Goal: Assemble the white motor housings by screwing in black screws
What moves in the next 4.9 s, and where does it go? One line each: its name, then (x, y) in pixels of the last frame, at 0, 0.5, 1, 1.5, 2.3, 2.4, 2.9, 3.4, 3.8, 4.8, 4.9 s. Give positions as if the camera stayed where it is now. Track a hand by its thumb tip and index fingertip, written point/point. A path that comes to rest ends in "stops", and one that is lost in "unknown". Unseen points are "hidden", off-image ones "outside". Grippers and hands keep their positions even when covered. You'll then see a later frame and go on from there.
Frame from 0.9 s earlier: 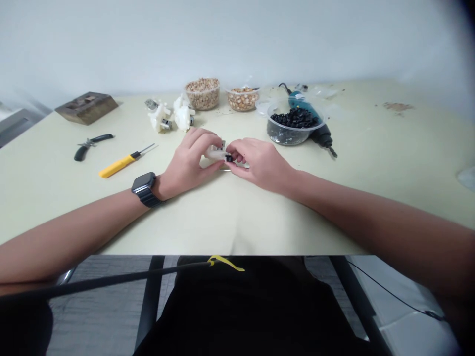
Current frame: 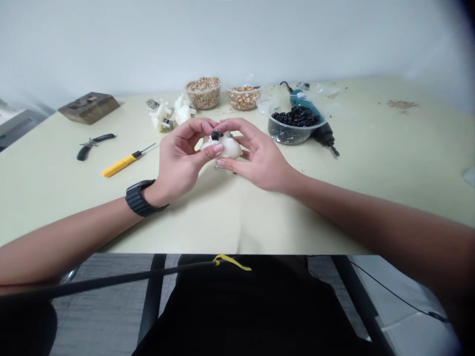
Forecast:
white motor housing with black fitting: (225, 146) (234, 146) (231, 148) (214, 140) (211, 168) (212, 171) (214, 177) (214, 179) (212, 181) (213, 185) (213, 185)
green-handled screwdriver: (240, 174) (237, 180) (237, 180) (226, 188) (249, 146) (247, 146) (243, 152) (242, 155) (244, 161) stops
left hand: (222, 149)/(218, 135) (228, 161)/(218, 141) (225, 152)/(215, 143) (210, 137)/(197, 133) (206, 160)/(203, 148) (207, 160)/(206, 152) (209, 165)/(208, 157) (212, 167)/(211, 161) (213, 171)/(211, 164) stops
right hand: (222, 159)/(215, 132) (233, 153)/(219, 137) (229, 157)/(216, 137) (220, 189)/(240, 185) (244, 151)/(245, 151) (243, 152)/(244, 153) (240, 157)/(238, 157) (239, 160)/(239, 161) (238, 170)/(243, 165) (237, 169)/(247, 165) (236, 166)/(247, 171)

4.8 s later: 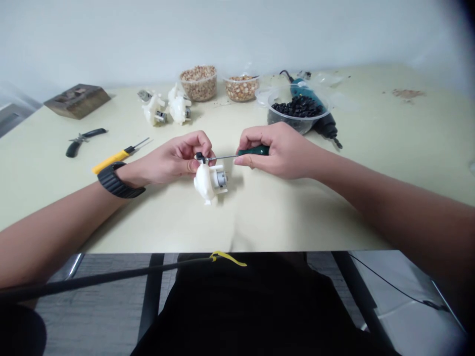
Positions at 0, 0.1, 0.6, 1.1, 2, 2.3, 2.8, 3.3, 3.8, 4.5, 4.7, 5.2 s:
white motor housing with black fitting: (210, 181) (210, 181) (209, 180) (210, 182) (211, 178) (210, 178) (210, 185) (210, 181) (209, 182) (209, 182) (211, 181) (215, 165)
left hand: (209, 169)/(207, 160) (208, 168)/(206, 160) (207, 168)/(205, 159) (207, 169)/(205, 159) (206, 165)/(208, 156) (207, 166)/(208, 156) (208, 170)/(206, 161) (207, 169)/(207, 159) (208, 169)/(208, 160) (209, 169)/(207, 160) (207, 170)/(207, 160) (208, 157)/(207, 141)
right hand: (235, 163)/(246, 160) (234, 160)/(246, 165) (231, 162)/(247, 164) (229, 163)/(249, 166) (235, 166)/(243, 155) (235, 165)/(242, 154) (232, 162)/(245, 160) (232, 166)/(246, 161) (231, 169)/(243, 160) (233, 168)/(243, 161) (228, 166)/(246, 164) (227, 176)/(228, 159)

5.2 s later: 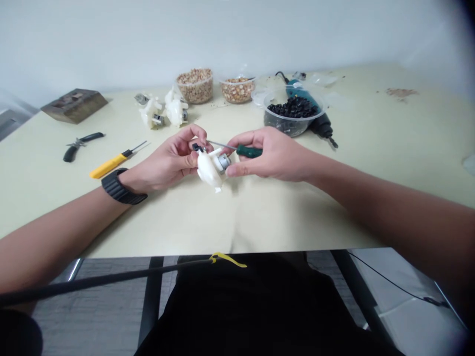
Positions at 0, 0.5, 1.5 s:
white motor housing with black fitting: (212, 167) (211, 154) (198, 163)
green-handled screwdriver: (241, 150) (239, 145) (232, 147)
left hand: (205, 159)/(203, 143) (223, 168)/(227, 143) (193, 172)/(205, 152)
right hand: (223, 178)/(225, 160) (214, 167)/(225, 156) (233, 151)/(229, 148)

